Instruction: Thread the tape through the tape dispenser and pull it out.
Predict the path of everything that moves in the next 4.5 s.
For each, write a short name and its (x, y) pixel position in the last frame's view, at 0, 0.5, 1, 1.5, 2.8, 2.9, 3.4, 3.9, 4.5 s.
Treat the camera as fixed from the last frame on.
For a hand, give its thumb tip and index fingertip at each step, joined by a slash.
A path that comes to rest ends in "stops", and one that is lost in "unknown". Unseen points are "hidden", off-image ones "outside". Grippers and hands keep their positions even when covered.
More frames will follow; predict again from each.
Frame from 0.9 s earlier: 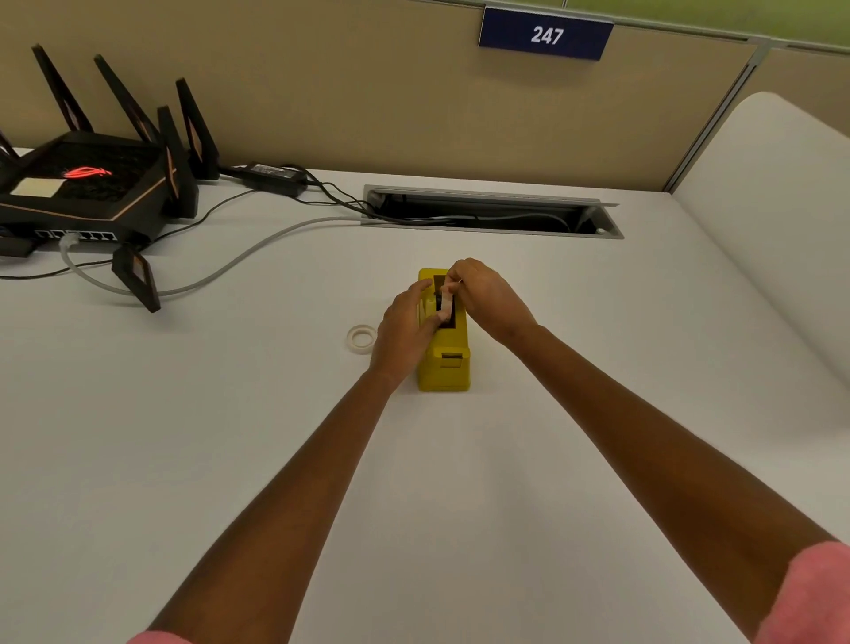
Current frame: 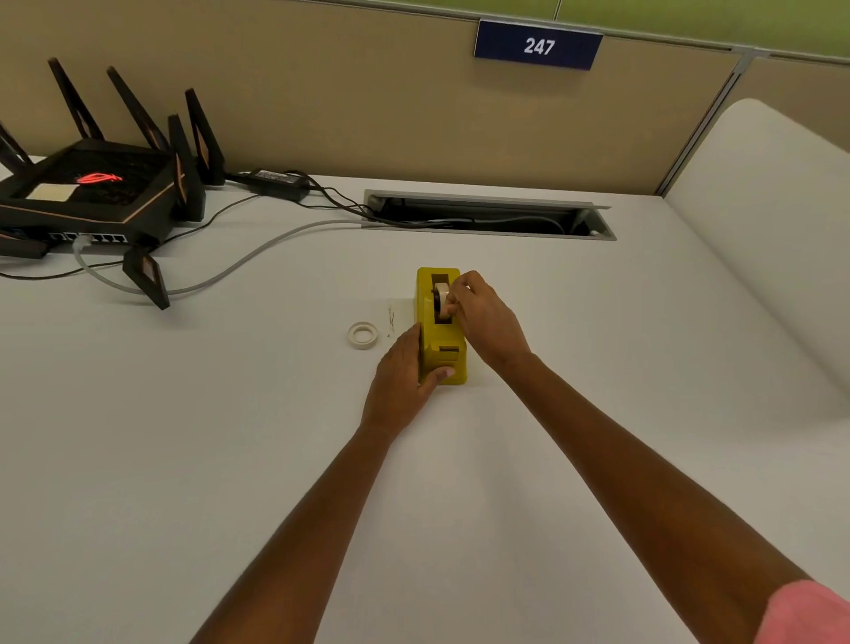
left hand: (452, 363)/(425, 322) (454, 362)/(427, 322) (452, 362)/(424, 323) (452, 362)/(425, 324) (454, 375)/(423, 323) (455, 375)/(422, 324) (401, 368)/(396, 328) (400, 346)/(386, 312) (402, 350)/(385, 315)
right hand: (451, 301)/(451, 294) (452, 309)/(454, 309) (455, 336)/(461, 331) (454, 349)/(459, 348) (456, 385)/(454, 380) (458, 390)/(457, 386) (491, 376)/(489, 375) (494, 343)/(505, 319) (482, 347)/(494, 320)

